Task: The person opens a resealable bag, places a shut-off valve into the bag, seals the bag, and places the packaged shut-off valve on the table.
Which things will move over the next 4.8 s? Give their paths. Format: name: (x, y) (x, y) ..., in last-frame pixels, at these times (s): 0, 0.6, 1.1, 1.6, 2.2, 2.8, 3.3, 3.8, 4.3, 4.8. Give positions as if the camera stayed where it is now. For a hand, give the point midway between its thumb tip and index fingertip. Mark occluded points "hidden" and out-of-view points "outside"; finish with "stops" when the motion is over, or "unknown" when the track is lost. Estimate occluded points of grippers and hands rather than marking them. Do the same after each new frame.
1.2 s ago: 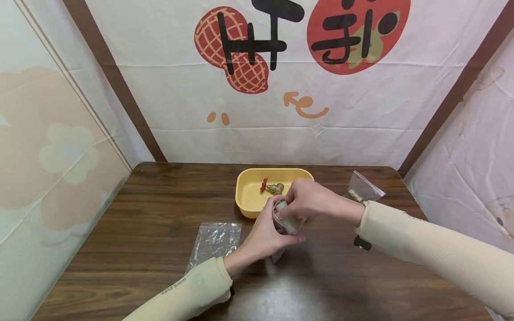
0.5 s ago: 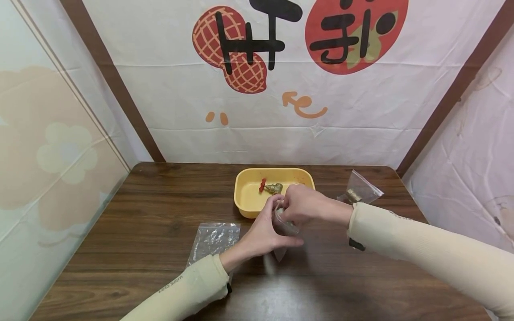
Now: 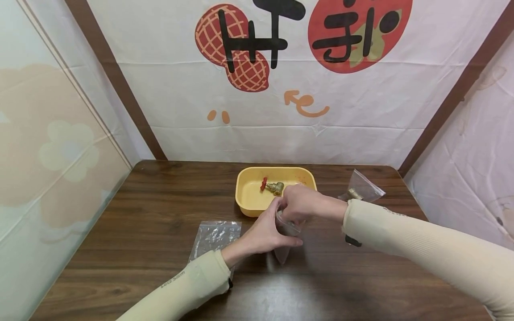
gray shut-off valve with red handle: (285, 227) (282, 234) (280, 236) (278, 235) (275, 234) (271, 236) (272, 238) (276, 240) (277, 240) (280, 243)
clear resealable plastic bag: (284, 236) (281, 240) (278, 241) (276, 241) (275, 239) (272, 236) (273, 236) (277, 235) (280, 237) (282, 238)
left hand: (286, 220) (285, 225) (283, 225) (280, 223) (274, 220) (270, 216) (263, 217) (264, 220) (269, 223) (272, 222)
right hand: (279, 218) (278, 225) (274, 223) (271, 223) (270, 223) (270, 238) (273, 234) (282, 228) stops

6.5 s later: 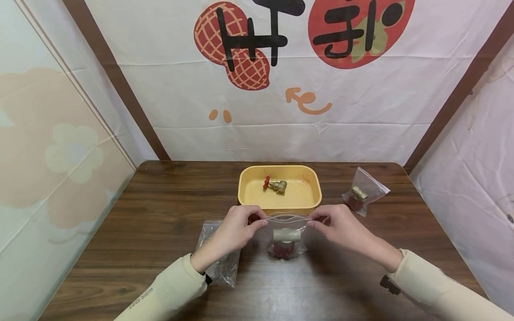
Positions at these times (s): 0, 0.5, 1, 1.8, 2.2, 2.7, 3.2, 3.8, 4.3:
right hand: (297, 223) (300, 221) (300, 221) (267, 213) (258, 214) (259, 218) (262, 218) (263, 218) (267, 218)

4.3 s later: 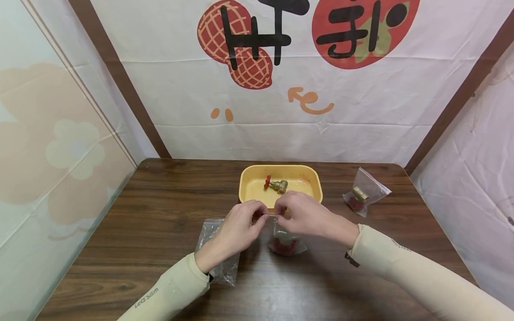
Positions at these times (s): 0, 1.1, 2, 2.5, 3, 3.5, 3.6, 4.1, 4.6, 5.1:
right hand: (268, 218) (274, 219) (276, 219) (279, 218) (281, 218) (284, 219) (285, 218) (287, 219) (290, 219) (294, 220)

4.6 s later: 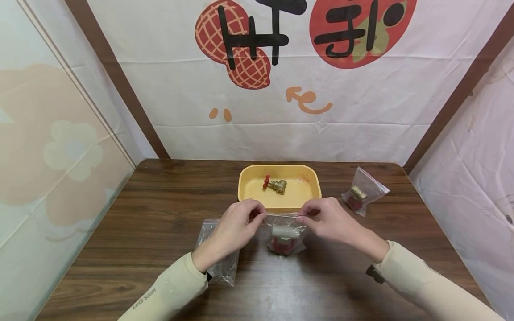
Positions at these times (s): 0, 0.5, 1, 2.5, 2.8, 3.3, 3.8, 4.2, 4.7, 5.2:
gray shut-off valve with red handle: (284, 240) (283, 240) (283, 240) (284, 239) (284, 239) (285, 239) (288, 237) (293, 237) (300, 233) (309, 230)
clear resealable plastic bag: (285, 235) (285, 234) (285, 234) (286, 234) (285, 234) (286, 235) (289, 232) (294, 231) (302, 228) (311, 225)
right hand: (288, 219) (293, 220) (297, 218) (286, 219) (281, 219) (279, 222) (282, 221) (288, 221) (295, 219) (303, 216)

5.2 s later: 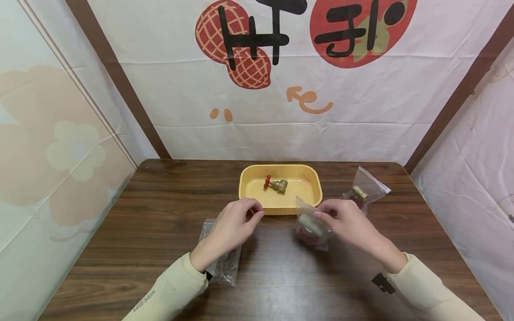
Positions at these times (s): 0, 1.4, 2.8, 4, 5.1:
gray shut-off valve with red handle: (310, 230) (336, 213) (343, 204) stops
clear resealable plastic bag: (312, 225) (338, 209) (345, 200) stops
left hand: (252, 214) (255, 217) (253, 214) (227, 225) (226, 235)
right hand: (304, 216) (334, 198) (342, 189) (326, 205) (294, 227)

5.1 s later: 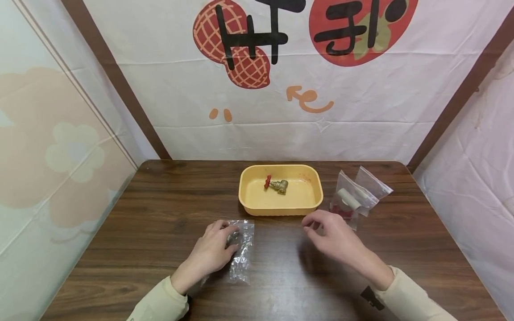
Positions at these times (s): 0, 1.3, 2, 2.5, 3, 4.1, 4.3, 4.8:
clear resealable plastic bag: (230, 251) (271, 258) (274, 261) (276, 262) (277, 263) (277, 259) stops
left hand: (226, 236) (253, 246) (256, 256) (259, 260) (260, 261) (270, 245) (274, 244) (276, 233)
right hand: (293, 228) (284, 245) (282, 237) (282, 238) (283, 233) (286, 229) (286, 227) (281, 235)

